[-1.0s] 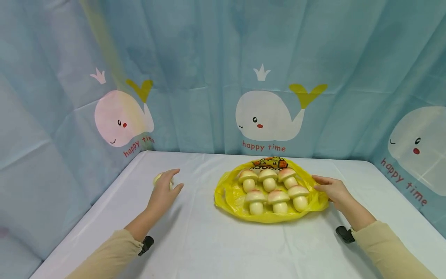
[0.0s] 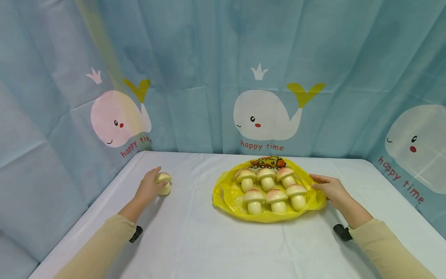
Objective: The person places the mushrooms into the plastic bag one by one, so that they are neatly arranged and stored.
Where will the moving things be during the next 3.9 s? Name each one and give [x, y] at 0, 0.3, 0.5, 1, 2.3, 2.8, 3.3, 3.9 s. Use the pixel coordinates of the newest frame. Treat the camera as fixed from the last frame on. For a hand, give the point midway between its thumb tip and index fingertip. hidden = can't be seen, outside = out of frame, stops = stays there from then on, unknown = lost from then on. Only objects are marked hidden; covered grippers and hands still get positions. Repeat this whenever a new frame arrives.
cream toy mushroom: [164, 184] [164, 183] [164, 184] [169, 187] [198, 191] [213, 189] [229, 187] hidden
left hand: [157, 176] [156, 176] [156, 177] [161, 181] [191, 185] [207, 183] [223, 181] unknown

